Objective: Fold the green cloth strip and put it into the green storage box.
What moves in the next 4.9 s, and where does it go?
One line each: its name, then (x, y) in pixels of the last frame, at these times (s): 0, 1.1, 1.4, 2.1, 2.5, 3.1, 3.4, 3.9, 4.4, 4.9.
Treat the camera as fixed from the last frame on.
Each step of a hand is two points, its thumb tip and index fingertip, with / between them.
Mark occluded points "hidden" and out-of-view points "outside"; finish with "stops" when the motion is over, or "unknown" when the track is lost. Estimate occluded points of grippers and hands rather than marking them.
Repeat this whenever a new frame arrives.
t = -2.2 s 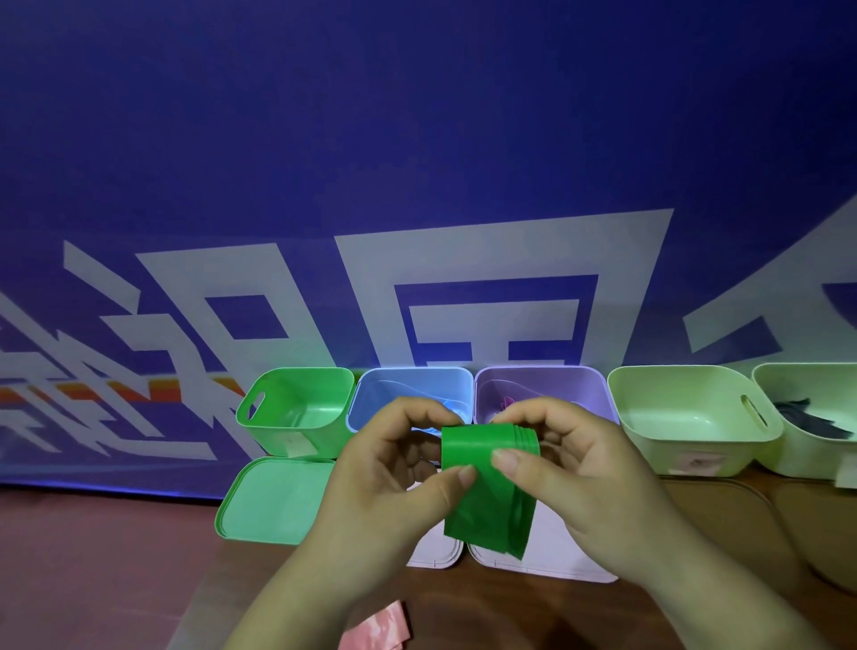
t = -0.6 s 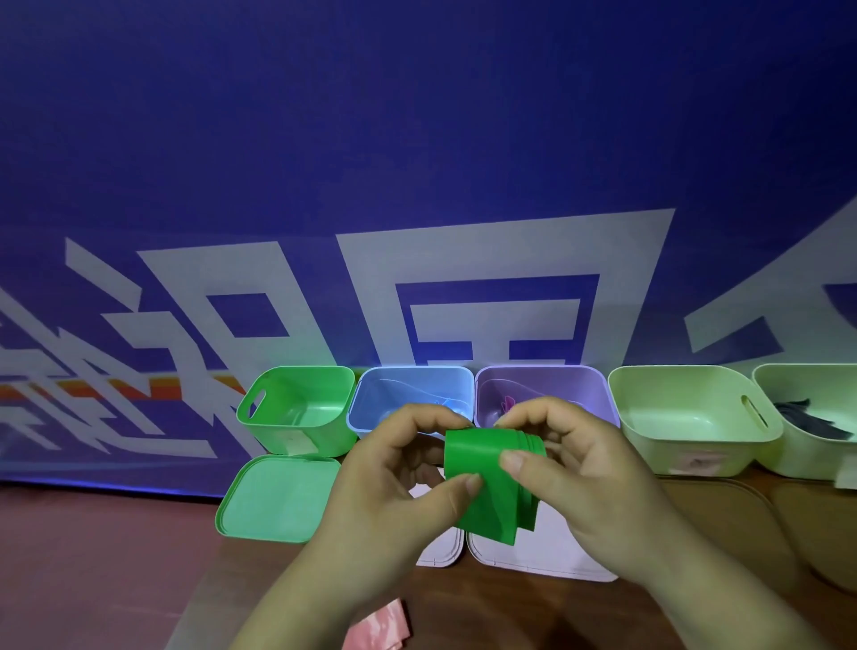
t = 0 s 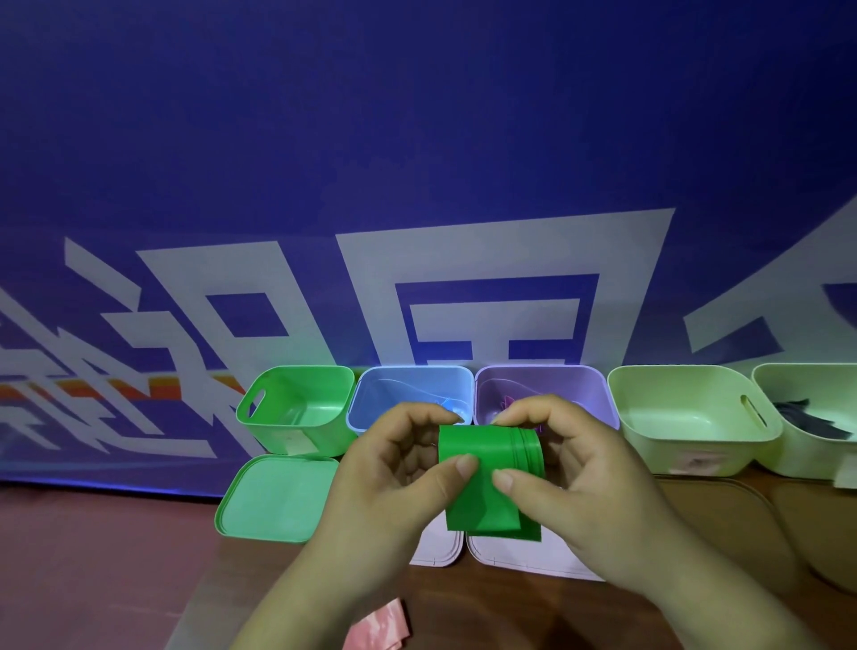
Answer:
green cloth strip: (490, 480) (495, 478) (497, 479) (500, 478) (494, 474) (486, 481) (450, 484) (352, 479) (255, 413) (315, 416)
left hand: (469, 467)/(462, 430) (481, 482)/(469, 435) (475, 477)/(470, 432) (485, 478)/(481, 442) (472, 463)/(469, 435) (474, 492)/(461, 436) (433, 506)/(427, 464) (332, 493)/(322, 466) (246, 414)/(245, 400) (303, 412)/(310, 402)
right hand: (499, 484)/(495, 428) (501, 477)/(500, 424) (503, 477)/(500, 436) (515, 447)/(498, 437) (505, 481)/(500, 436) (497, 471)/(492, 440) (467, 476)/(455, 450) (372, 470)/(364, 453) (299, 430)/(299, 419) (313, 427)/(330, 403)

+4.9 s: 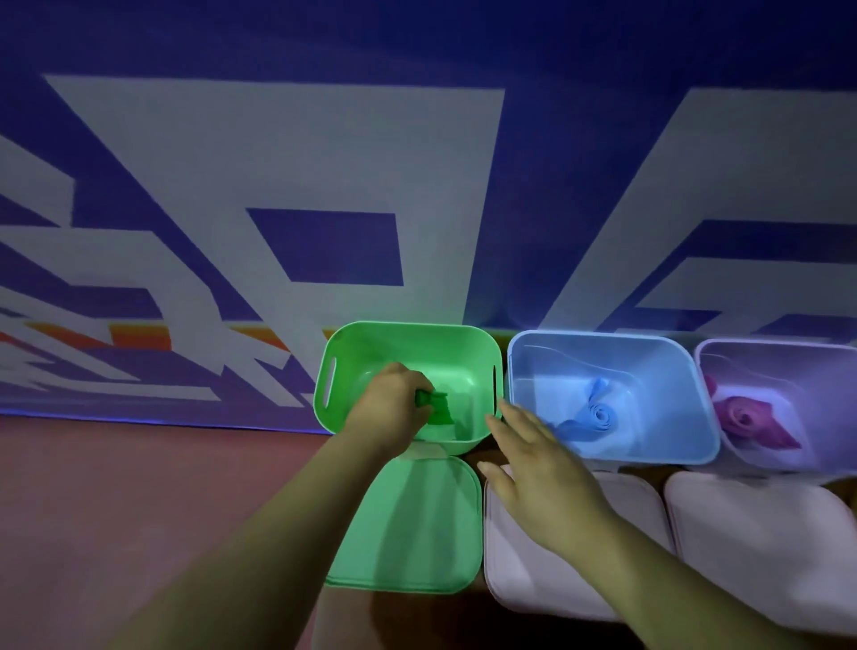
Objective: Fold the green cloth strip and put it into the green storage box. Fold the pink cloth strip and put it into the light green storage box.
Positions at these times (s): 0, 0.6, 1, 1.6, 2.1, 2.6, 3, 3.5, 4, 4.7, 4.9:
left hand: (426, 408)/(427, 387) (461, 566)/(445, 511) outside outside outside outside outside outside outside unknown
right hand: (482, 459)/(489, 406) (573, 592)/(569, 538) outside outside outside outside outside outside outside unknown

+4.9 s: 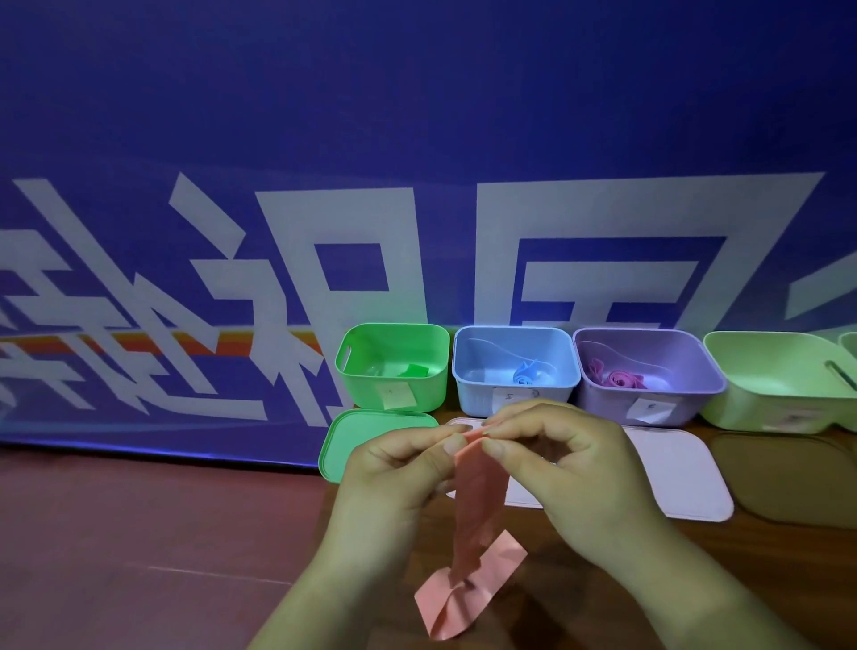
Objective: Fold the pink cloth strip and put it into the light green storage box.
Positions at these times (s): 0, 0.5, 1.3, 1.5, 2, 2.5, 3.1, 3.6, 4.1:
pink cloth strip: (478, 503) (456, 497) (404, 513) (407, 513) (414, 497) (459, 438) (545, 459) (543, 412) (545, 422)
pink cloth strip: (467, 594) (467, 594) (466, 583) (468, 586) (466, 545) (493, 444) (544, 471) hidden hidden
left hand: (469, 451)/(485, 445) (446, 438)/(455, 429) (408, 482)/(414, 481) (410, 483)/(416, 479) (415, 465)/(421, 464) (451, 419)/(458, 408) (519, 399)/(534, 390) (532, 389)/(542, 382) (534, 386)/(538, 372)
right hand: (489, 445)/(484, 436) (473, 438)/(469, 430) (519, 542)/(512, 524) (515, 555)/(507, 539) (511, 515)/(502, 512) (509, 457)/(498, 450) (549, 405)/(548, 401) (556, 391)/(559, 388) (546, 381)/(553, 374)

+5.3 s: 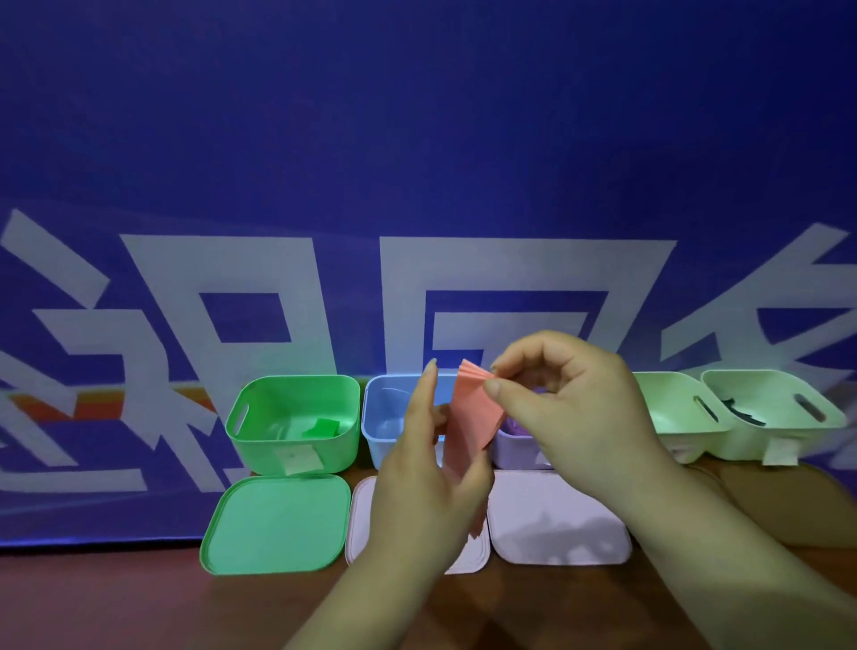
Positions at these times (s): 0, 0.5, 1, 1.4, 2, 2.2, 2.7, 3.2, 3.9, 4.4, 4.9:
pink cloth strip: (471, 426) (511, 485) (524, 472) (535, 517) (531, 502) (531, 517) (530, 492) (578, 518) (665, 538) (573, 554) (472, 552)
left hand: (492, 448)/(435, 361) (530, 452)/(474, 368) (501, 412)/(520, 390) (514, 437)/(530, 407) (504, 443)/(516, 421) (509, 445)/(516, 426) (525, 457)/(529, 431) (549, 459)/(560, 444) (652, 488)/(634, 457) (556, 506)/(554, 479) (464, 508)/(460, 482)
right hand: (491, 383)/(494, 375) (522, 382)/(529, 373) (536, 397)/(544, 383) (542, 411)/(548, 400) (536, 437)/(531, 426) (533, 438)/(532, 432) (538, 435)/(537, 434) (584, 476)/(589, 442) (649, 477)/(650, 466) (570, 481)/(566, 475) (476, 532)/(475, 486)

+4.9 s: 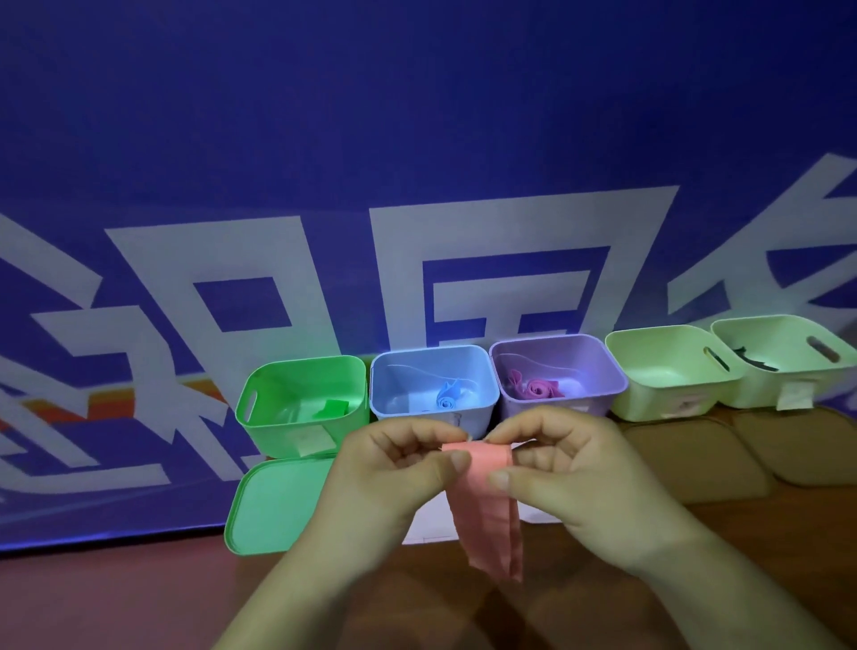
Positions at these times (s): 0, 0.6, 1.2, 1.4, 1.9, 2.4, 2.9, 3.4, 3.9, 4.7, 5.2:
pink cloth strip: (485, 509) (430, 490) (433, 488) (434, 477) (438, 487) stops
left hand: (474, 468)/(468, 443) (429, 475)/(429, 437) (439, 456)/(436, 427) (441, 453)/(440, 429) (443, 456)/(444, 414) (439, 457)/(443, 414) (440, 446)/(444, 408) (441, 447)/(438, 404) (434, 459)/(437, 406) (442, 453)/(439, 420) (445, 451)/(441, 420)
right hand: (487, 489)/(483, 445) (438, 460)/(442, 433) (453, 463)/(454, 428) (454, 474)/(454, 430) (462, 466)/(462, 431) (463, 454)/(459, 436) (450, 475)/(458, 431) (457, 462)/(459, 430) (466, 455)/(463, 437) (450, 479)/(456, 432) (458, 469)/(462, 434)

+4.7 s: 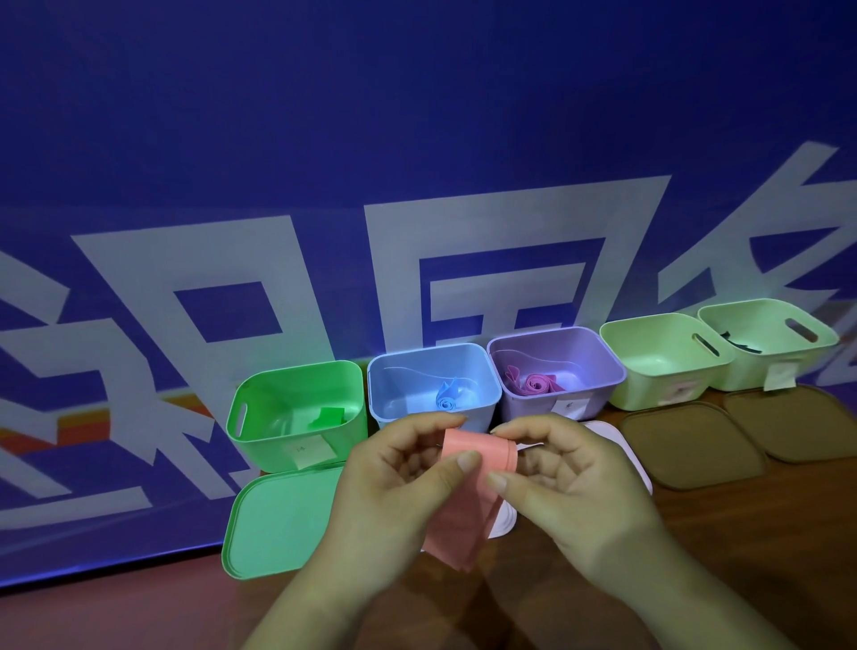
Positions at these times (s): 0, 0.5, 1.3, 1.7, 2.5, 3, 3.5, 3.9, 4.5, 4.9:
pink cloth strip: (470, 496) (474, 494) (477, 499) (480, 489) (481, 494) (482, 488) (487, 489) (488, 495) (484, 485) (490, 486)
left hand: (481, 461)/(471, 426) (482, 459)/(475, 425) (477, 473)/(473, 431) (474, 462)/(470, 442) (474, 480)/(468, 431) (474, 474)/(462, 439) (474, 482)/(466, 435) (477, 490)/(473, 444) (478, 473)/(468, 435) (481, 484)/(472, 432)
right hand: (490, 488)/(491, 437) (492, 476)/(495, 439) (496, 477)/(499, 444) (496, 493)/(497, 446) (505, 470)/(498, 442) (494, 494)/(495, 445) (500, 486)/(497, 447) (502, 468)/(492, 445) (496, 496)/(495, 444) (504, 485)/(499, 443)

